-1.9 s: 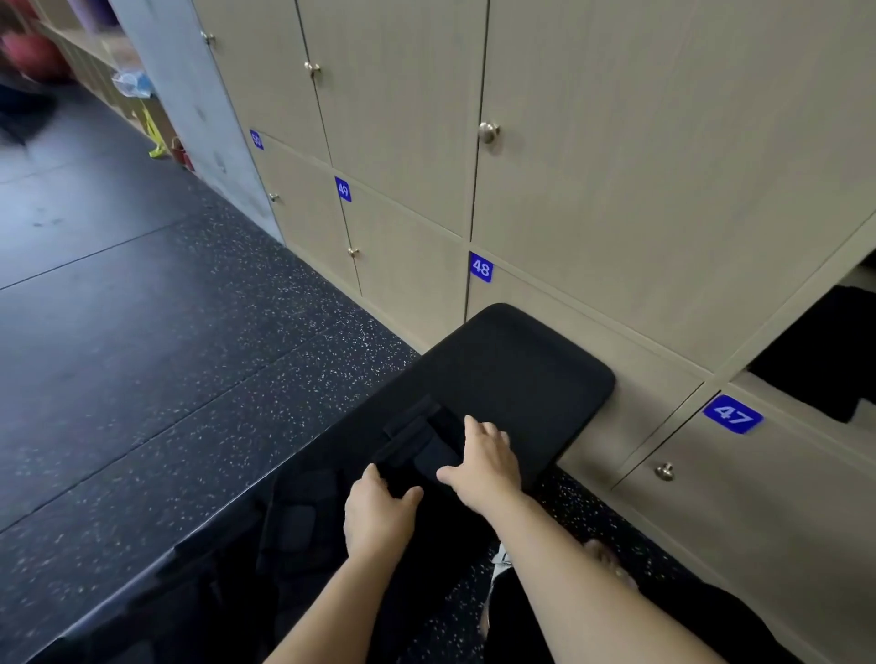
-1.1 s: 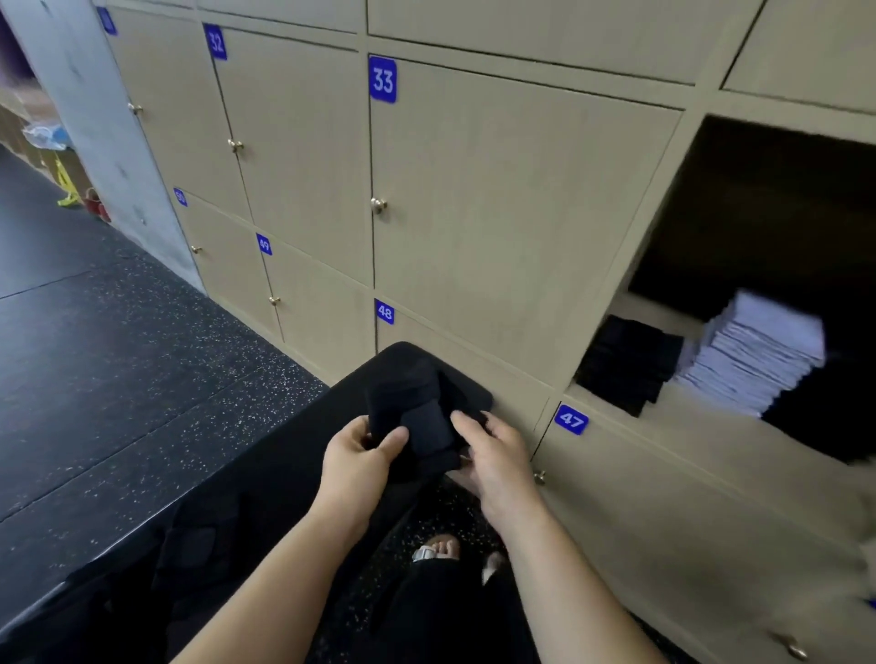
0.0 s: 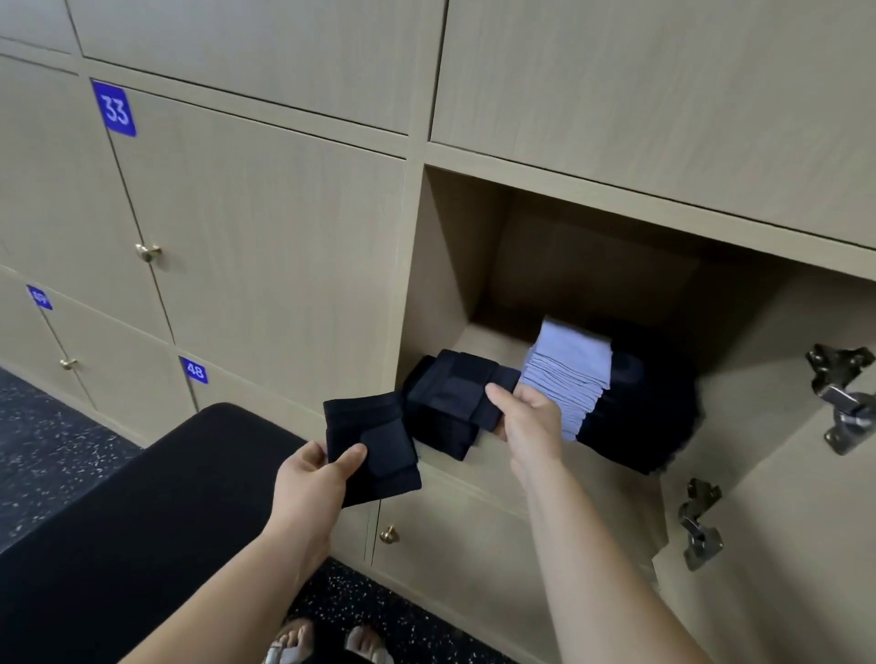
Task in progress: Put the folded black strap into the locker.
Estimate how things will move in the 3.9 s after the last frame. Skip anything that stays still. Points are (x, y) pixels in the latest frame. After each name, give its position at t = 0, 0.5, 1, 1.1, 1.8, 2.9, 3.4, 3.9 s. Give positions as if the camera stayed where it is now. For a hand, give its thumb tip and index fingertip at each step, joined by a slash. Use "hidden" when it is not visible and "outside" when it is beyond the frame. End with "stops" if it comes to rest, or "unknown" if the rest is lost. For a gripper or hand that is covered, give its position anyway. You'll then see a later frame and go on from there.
folded black strap: (463, 387) (457, 368) (452, 380) (451, 379) (452, 386) hidden hidden hidden
folded black strap: (372, 446) (376, 449) (373, 452) (373, 449) (396, 457) (456, 357) (455, 362) (456, 368)
left hand: (363, 448)/(365, 445) (367, 451)/(370, 449) (364, 451)/(367, 450) (364, 450)/(366, 446) (360, 458)/(341, 428) (418, 413)/(412, 373) (412, 424)/(409, 385) (419, 447)/(414, 407)
right hand: (487, 392)/(485, 395) (473, 368)/(473, 367) (480, 371)/(497, 360) (491, 376)/(503, 361) (438, 458)/(440, 466) (482, 353)/(483, 351) (478, 356)/(484, 355) (472, 380)/(483, 351)

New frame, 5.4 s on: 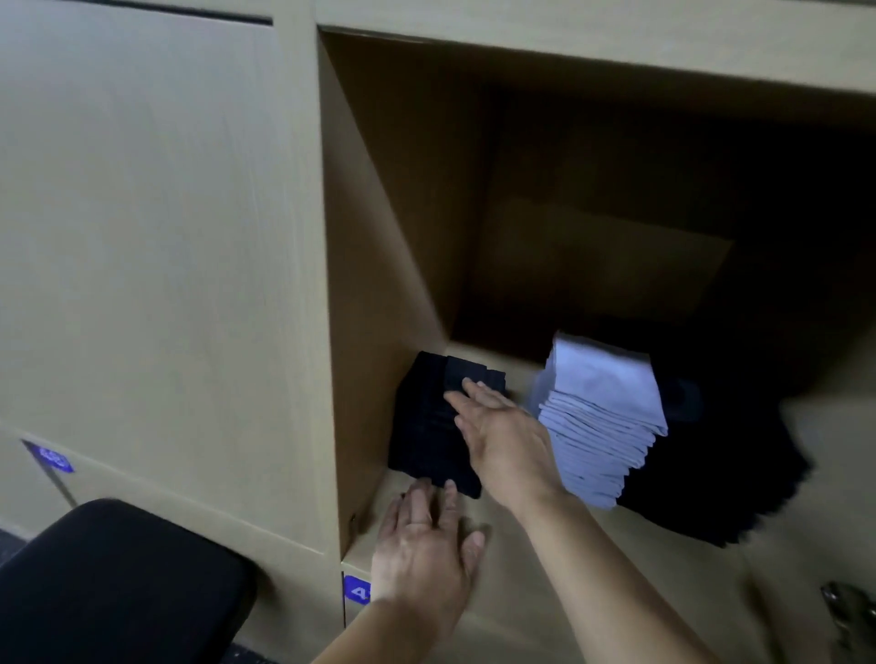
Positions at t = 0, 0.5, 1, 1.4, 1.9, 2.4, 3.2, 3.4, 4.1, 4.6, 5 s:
folded black strap: (458, 379) (468, 357) stops
stack of folded black straps: (438, 431) (450, 405) (450, 403) (458, 397) stops
left hand: (482, 528)/(453, 499) (506, 485)/(463, 438) (492, 478)/(452, 437) (422, 548)/(406, 465) unknown
right hand: (463, 408)/(448, 374) (477, 385)/(460, 355) (477, 382)/(463, 341) (465, 460)/(453, 382) unknown

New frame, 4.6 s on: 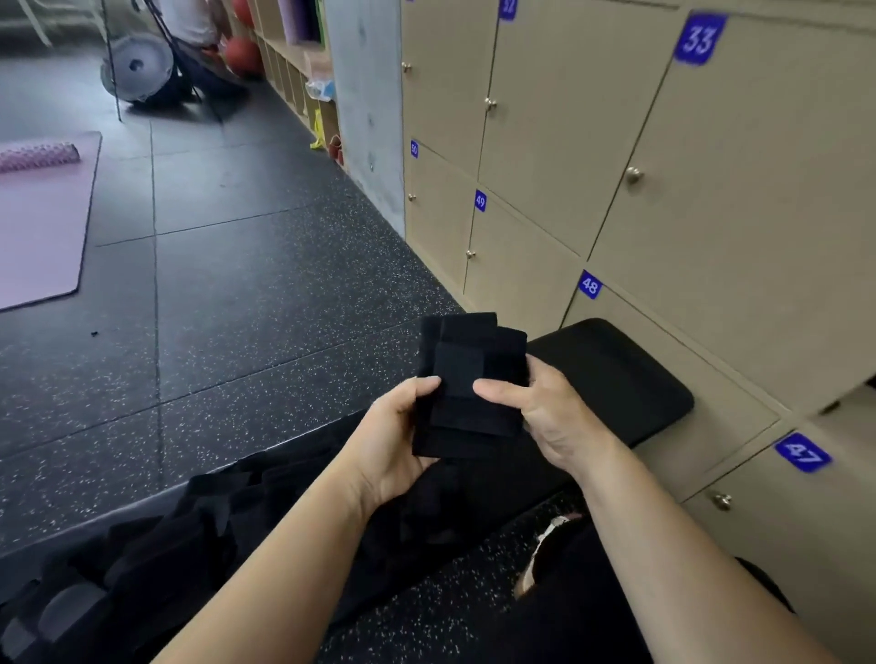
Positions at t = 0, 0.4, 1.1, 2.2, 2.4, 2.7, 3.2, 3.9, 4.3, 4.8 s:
folded black strap: (475, 385) (680, 389) outside outside outside outside outside outside stops
folded black strap: hidden hidden hidden (860, 481) (855, 468) (850, 461) (858, 464) outside outside outside
folded black strap: hidden hidden hidden (829, 406) (827, 394) (823, 389) (832, 391) (857, 393) (851, 402) outside
left hand: (442, 388)/(471, 386) (622, 386)/(621, 379) (869, 450)/(831, 425) (830, 458)/(820, 442) (824, 444)/(813, 428) (820, 438)/(810, 424) (833, 440)/(818, 427) (865, 448)/(842, 431) outside/(841, 443) outside/(870, 474)
right hand: (473, 388)/(478, 361) (654, 393)/(688, 330) outside outside outside outside outside outside outside outside

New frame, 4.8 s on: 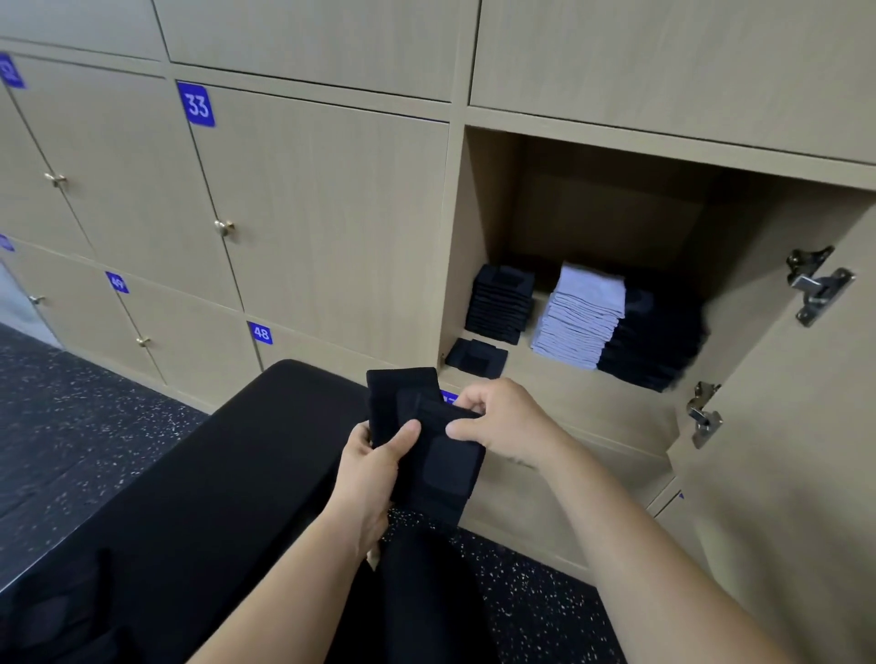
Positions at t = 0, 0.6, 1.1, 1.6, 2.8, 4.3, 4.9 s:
folded black strap: (443, 461) (507, 346) (485, 340) (475, 353) (460, 341) (460, 341) hidden
folded black strap: (398, 393) (405, 392) (407, 378) (405, 385) (398, 394) (506, 366) (492, 343)
left hand: (419, 423)/(408, 421) (402, 396)/(400, 395) (403, 384)/(403, 382) (401, 392)/(402, 392) (381, 403)/(403, 397) (413, 391)/(405, 366) (407, 388)/(400, 372)
right hand: (450, 430)/(454, 427) (531, 349)/(534, 357) (501, 347)/(517, 356) (490, 354)/(499, 361) (428, 413)/(433, 384) (526, 378)/(528, 392) (506, 353)/(506, 357)

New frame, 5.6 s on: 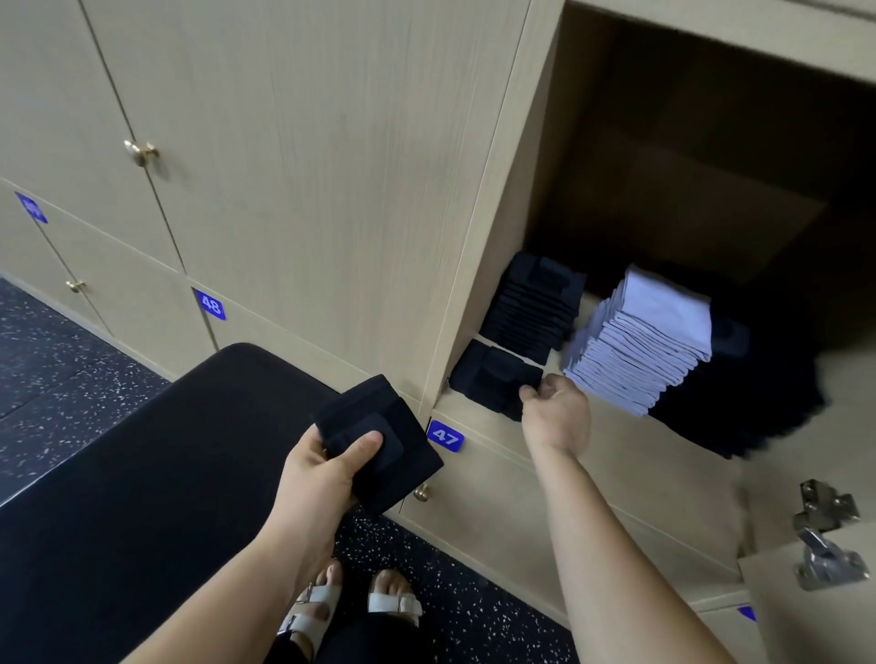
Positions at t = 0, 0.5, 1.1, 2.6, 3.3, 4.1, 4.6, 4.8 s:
folded black strap: (495, 376) (515, 402) (515, 402) hidden hidden hidden hidden hidden
folded black strap: (379, 444) (431, 457) (496, 476) (499, 373) (491, 383) stops
left hand: (378, 434)/(372, 410) (432, 462)/(420, 447) (435, 490)/(448, 448) (446, 435)/(443, 404) outside outside outside outside
right hand: (527, 387)/(537, 383) (487, 499)/(489, 492) (551, 502)/(545, 496) (544, 389)/(542, 378) (166, 570)/(216, 473) outside outside outside

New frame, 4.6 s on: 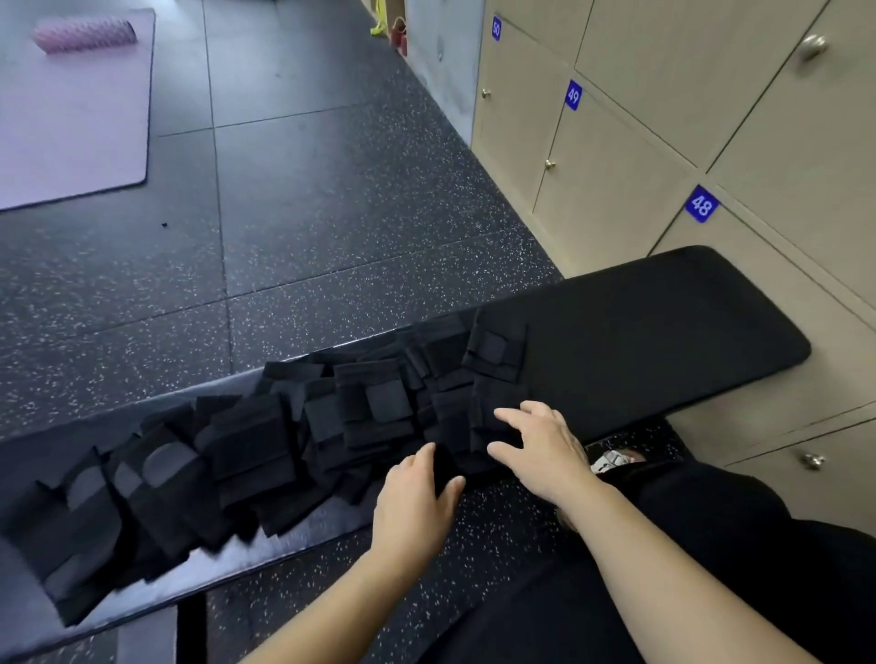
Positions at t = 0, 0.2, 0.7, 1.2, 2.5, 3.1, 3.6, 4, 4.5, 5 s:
bunch of folded black straps: (479, 415) (479, 415) (498, 411) (507, 401) (495, 337) (551, 336) (749, 331) outside outside outside
left hand: (460, 467)/(430, 432) (467, 458)/(440, 422) (505, 430)/(491, 436) (503, 433)/(505, 424) (489, 355)/(462, 331) (546, 365)/(536, 339) (729, 313)/(756, 323) outside outside outside
right hand: (491, 437)/(497, 401) (500, 433)/(500, 407) (518, 431)/(511, 418) (517, 426)/(542, 405) (508, 348)/(530, 345) (566, 347)/(570, 345) (777, 335)/(778, 334) outside outside outside

